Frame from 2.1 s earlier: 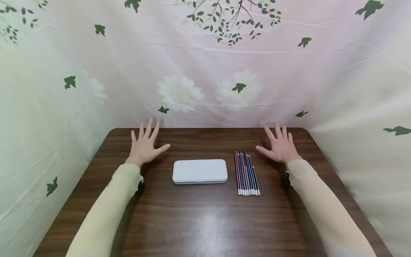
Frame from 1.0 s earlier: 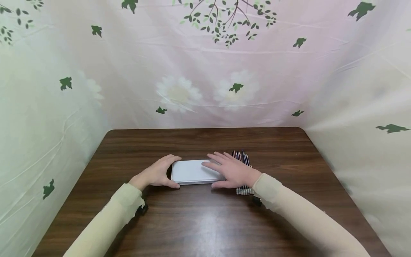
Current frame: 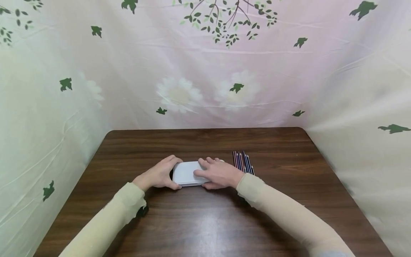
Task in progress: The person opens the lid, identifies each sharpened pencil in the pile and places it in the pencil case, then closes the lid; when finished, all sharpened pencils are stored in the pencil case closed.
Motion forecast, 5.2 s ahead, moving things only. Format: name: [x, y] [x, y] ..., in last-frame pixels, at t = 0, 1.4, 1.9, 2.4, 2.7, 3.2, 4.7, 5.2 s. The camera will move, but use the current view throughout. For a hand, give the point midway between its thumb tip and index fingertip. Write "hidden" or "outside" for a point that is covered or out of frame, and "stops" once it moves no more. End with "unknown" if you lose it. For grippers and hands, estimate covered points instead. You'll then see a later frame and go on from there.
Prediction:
white pencil case: [200, 173] [200, 172] [200, 170] [203, 166] stops
left hand: [184, 176] [183, 171] [182, 171] [181, 168] [182, 169] [182, 171] stops
right hand: [202, 182] [207, 165] [212, 157] [223, 147] [224, 145] [224, 145] [246, 159] [257, 172]

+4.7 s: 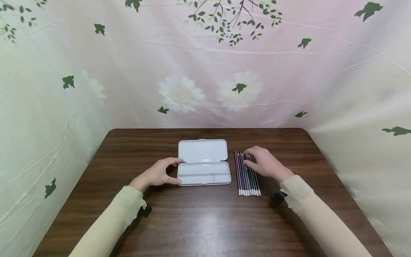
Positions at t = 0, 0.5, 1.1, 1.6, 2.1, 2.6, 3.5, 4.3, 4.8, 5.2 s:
short black pencil: [258, 181] [257, 181] [265, 181] [270, 179] [267, 170] [245, 169] [200, 180] stops
right hand: [247, 159] [259, 172] [263, 172] [268, 176] [266, 170] [244, 169] [198, 179] [207, 180] [224, 170] [250, 167]

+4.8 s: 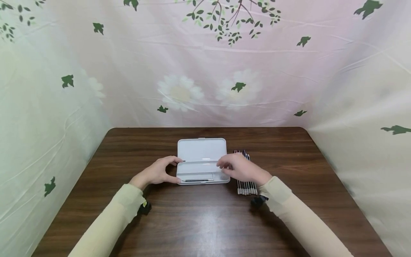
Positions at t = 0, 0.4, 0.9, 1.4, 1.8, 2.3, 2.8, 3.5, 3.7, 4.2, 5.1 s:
long dark blue pencil: [252, 174] [252, 174] [252, 174] [253, 175] [260, 175] [264, 173] [253, 163] [223, 166] [215, 167] [203, 170] [202, 169]
right hand: [223, 169] [249, 166] [256, 170] [257, 169] [259, 169] [263, 169] [254, 162] [220, 166] [212, 167] [202, 170] [211, 173]

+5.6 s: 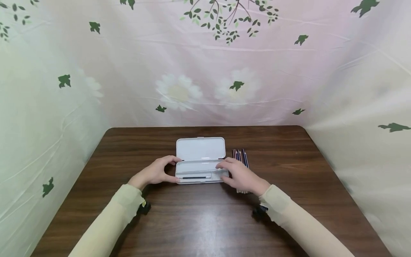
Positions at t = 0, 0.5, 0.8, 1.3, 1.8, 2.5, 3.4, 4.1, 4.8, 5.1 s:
long blue pencil: [249, 173] [249, 173] [249, 173] [253, 171] [259, 171] [253, 163] [213, 164] [201, 167] stops
right hand: [222, 174] [246, 169] [250, 170] [254, 169] [261, 169] [256, 163] [217, 164] [204, 165] [230, 164] [241, 164]

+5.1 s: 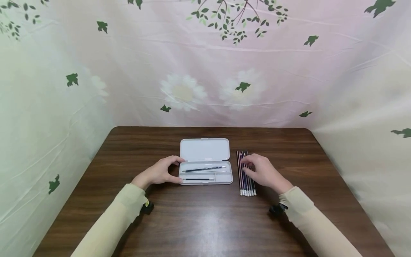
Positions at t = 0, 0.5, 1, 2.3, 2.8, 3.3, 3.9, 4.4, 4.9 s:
short green pencil: [251, 182] [251, 182] [251, 182] [251, 182] [251, 182] [253, 183] [256, 179] [252, 173] [239, 169]
long black pencil: [252, 176] [252, 176] [252, 176] [255, 175] [256, 175] [257, 177] [261, 175] stops
right hand: [246, 166] [253, 170] [251, 169] [253, 173] [251, 173] [253, 173] [253, 173] [248, 171] [233, 167]

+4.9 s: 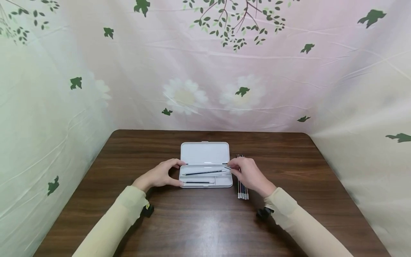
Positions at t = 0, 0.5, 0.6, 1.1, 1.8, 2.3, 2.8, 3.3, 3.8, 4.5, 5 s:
short green pencil: [239, 171] [220, 172] [215, 173] [199, 179] stops
right hand: [233, 169] [215, 172] [210, 175] [198, 179] [236, 171] [255, 175] [252, 175] [250, 175] [250, 174] [252, 176] [248, 174]

